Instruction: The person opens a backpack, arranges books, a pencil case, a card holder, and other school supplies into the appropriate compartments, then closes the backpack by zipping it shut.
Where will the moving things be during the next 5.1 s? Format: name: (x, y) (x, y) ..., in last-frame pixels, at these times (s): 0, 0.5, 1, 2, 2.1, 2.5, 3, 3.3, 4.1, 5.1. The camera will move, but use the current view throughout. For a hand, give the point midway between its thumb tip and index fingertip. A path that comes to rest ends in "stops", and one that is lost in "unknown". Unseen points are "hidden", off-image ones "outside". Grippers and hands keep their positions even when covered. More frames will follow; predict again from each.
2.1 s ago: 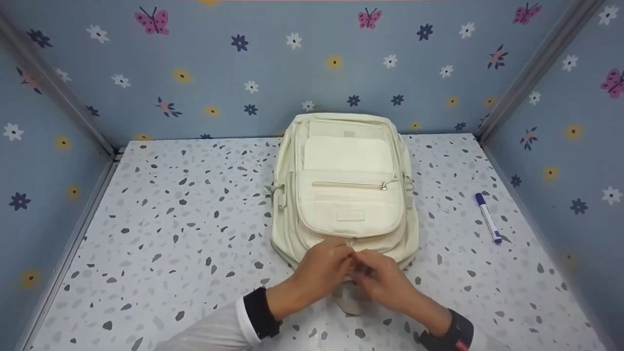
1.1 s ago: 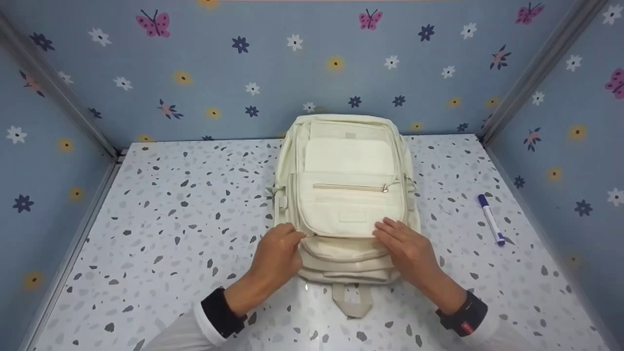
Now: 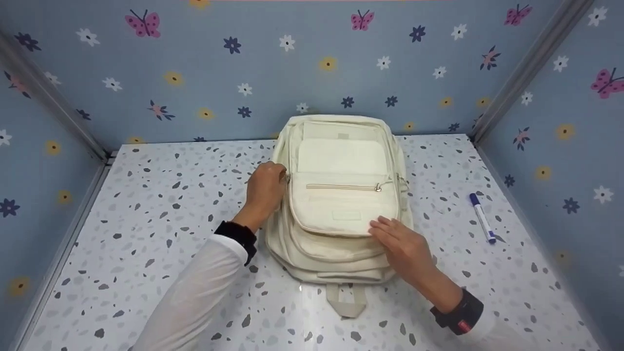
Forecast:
white marker with blue cap: (483, 217) (483, 217) (483, 217) (482, 216) (482, 217) (473, 201) (425, 194) (349, 204) hidden hidden
left hand: (278, 169) (315, 216) (307, 198) (311, 182) (311, 181) (308, 178) (304, 170) (304, 174) (305, 192) (300, 209)
right hand: (368, 227) (369, 215) (388, 204) (472, 219) (472, 222) (467, 202) (416, 191) (363, 199) unknown

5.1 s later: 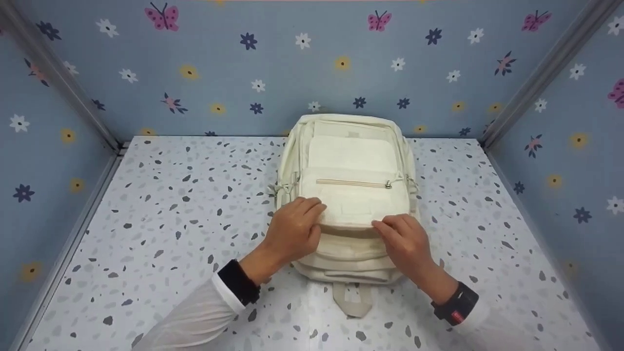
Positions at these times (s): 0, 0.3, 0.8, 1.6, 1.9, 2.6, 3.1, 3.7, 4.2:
left hand: (311, 207) (286, 174) (293, 176) (291, 203) (295, 219) (335, 251) (361, 254) (363, 254) (338, 227)
right hand: (369, 219) (369, 222) (369, 226) (367, 227) (367, 228) (366, 230) (366, 230) (357, 248) (363, 251)

